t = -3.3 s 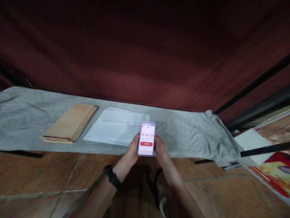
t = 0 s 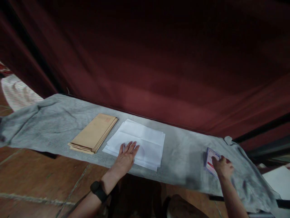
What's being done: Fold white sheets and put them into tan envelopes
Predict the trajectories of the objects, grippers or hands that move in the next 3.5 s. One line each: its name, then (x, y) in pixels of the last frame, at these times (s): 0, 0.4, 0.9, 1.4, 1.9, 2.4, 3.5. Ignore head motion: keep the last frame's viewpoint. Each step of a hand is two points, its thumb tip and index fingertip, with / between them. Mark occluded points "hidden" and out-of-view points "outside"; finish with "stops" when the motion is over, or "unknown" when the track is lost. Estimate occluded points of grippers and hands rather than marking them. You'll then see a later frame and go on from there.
stack of white sheets: (137, 144) (137, 144) (134, 149) (134, 135) (141, 134) (151, 139) (146, 142)
left hand: (129, 158)/(139, 149) (117, 154)/(114, 151) (119, 156)/(116, 153) (117, 145)/(112, 143) (130, 141)/(134, 137) (142, 152)/(141, 144) (86, 132)/(83, 132)
right hand: (209, 153)/(210, 149) (149, 132)/(150, 129) (148, 137)/(150, 136) (153, 132)/(157, 133) (168, 141)/(172, 142) (167, 150)/(167, 143) (156, 143)/(156, 142)

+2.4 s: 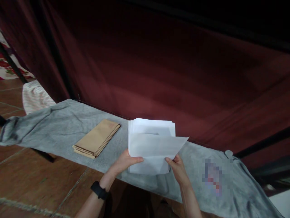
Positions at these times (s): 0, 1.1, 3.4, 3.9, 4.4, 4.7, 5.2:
stack of white sheets: (152, 146) (149, 150) (122, 143) (122, 144) (120, 143) stops
stack of tan envelopes: (98, 138) (101, 137) (100, 123) (101, 132) (99, 131) stops
single white sheet: hidden hidden hidden hidden (138, 142) (151, 152) (158, 160)
left hand: (143, 159)/(142, 151) (92, 136)/(89, 135) (98, 128)/(98, 125) (97, 134)/(95, 132) (92, 134)/(88, 131) (129, 149)/(127, 144) (140, 162)/(144, 152)
right hand: (167, 158)/(167, 152) (156, 151)/(156, 150) (132, 143)/(132, 140) (138, 143)/(139, 142) (150, 142)/(150, 142) (166, 155)/(165, 155) (172, 161)/(172, 156)

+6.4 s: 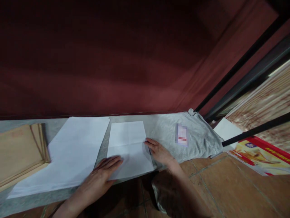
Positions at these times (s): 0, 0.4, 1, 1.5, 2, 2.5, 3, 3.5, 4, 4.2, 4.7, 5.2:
single white sheet: (129, 147) (125, 143) (126, 140) (127, 141) (127, 142) (127, 142) (127, 138) (129, 143) (125, 145) stops
left hand: (111, 177)/(123, 162) (110, 154)/(109, 151) (114, 148)/(106, 137) (119, 150)/(121, 141) (127, 152)/(127, 142) (118, 149)/(113, 141) (111, 140)/(108, 133) (120, 149)/(114, 136) (110, 146)/(108, 132) (112, 144)/(110, 132) (129, 148)/(125, 138) (124, 149)/(119, 139)
right hand: (153, 150)/(144, 144) (146, 147)/(142, 147) (146, 142)/(144, 140) (138, 142)/(135, 136) (129, 145)/(129, 137) (122, 157)/(124, 144) (132, 145)/(129, 135) (141, 141)/(139, 136) (126, 146)/(127, 137) (123, 147)/(125, 138) (130, 144)/(130, 135) (137, 141)/(139, 133)

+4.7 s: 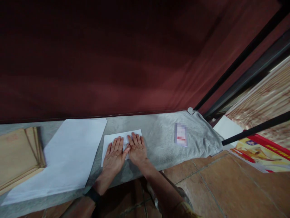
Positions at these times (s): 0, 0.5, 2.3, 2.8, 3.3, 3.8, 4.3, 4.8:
left hand: (127, 149)/(123, 139) (123, 150)/(117, 141) (122, 148)/(118, 139) (107, 144)/(104, 141) (110, 150)/(107, 138) (109, 151)/(109, 140) (123, 150)/(116, 141) (109, 150)/(107, 141)
right hand: (128, 145)/(129, 136) (136, 142)/(137, 134) (140, 139)/(139, 139) (141, 137)/(140, 139) (142, 140)/(143, 132) (124, 150)/(126, 139) (132, 146)/(133, 136) (133, 146)/(133, 137)

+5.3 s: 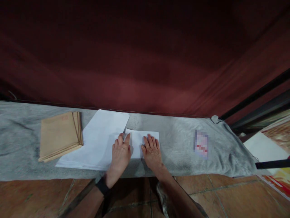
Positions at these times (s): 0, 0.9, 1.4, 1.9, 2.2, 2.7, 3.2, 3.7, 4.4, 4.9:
single white sheet: (142, 144) (142, 144) (141, 144) (143, 155) (141, 152) (138, 142) (138, 145) (139, 143) (143, 139) (143, 141)
left hand: (127, 145)/(129, 135) (143, 148)/(139, 136) (142, 146)/(138, 136) (137, 140)/(135, 138) (137, 146)/(136, 144) (131, 142)/(129, 139) (131, 143)/(129, 140) (129, 140)/(129, 138) (132, 143)/(130, 147) (132, 142)/(132, 138)
right hand: (144, 147)/(145, 138) (156, 143)/(158, 135) (157, 142)/(156, 143) (160, 140)/(160, 142) (161, 136)/(157, 133) (155, 149)/(148, 138) (148, 160)/(141, 150) (145, 158)/(140, 150) (152, 145)/(152, 141) (153, 145)/(157, 134)

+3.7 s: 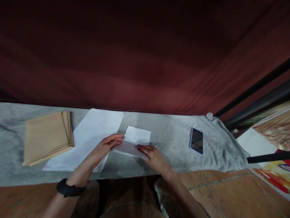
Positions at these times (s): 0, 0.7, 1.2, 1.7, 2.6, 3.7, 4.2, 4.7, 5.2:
single white sheet: (134, 143) (138, 138) (139, 140) (138, 139) (138, 141) (138, 139) (138, 142) stops
left hand: (122, 140)/(123, 138) (127, 142)/(124, 147) (127, 141)/(127, 138) (134, 145)/(138, 135) (132, 145)/(128, 134) (132, 140)/(131, 137) (127, 147)/(129, 138) (135, 152)/(135, 139) (134, 151)/(129, 139)
right hand: (140, 157)/(135, 149) (147, 144)/(148, 140) (148, 144)/(153, 133) (137, 143)/(138, 135) (146, 141)/(148, 133) (148, 138)/(149, 133) (151, 139)/(151, 131) (137, 147)/(140, 137) (145, 146)/(148, 135)

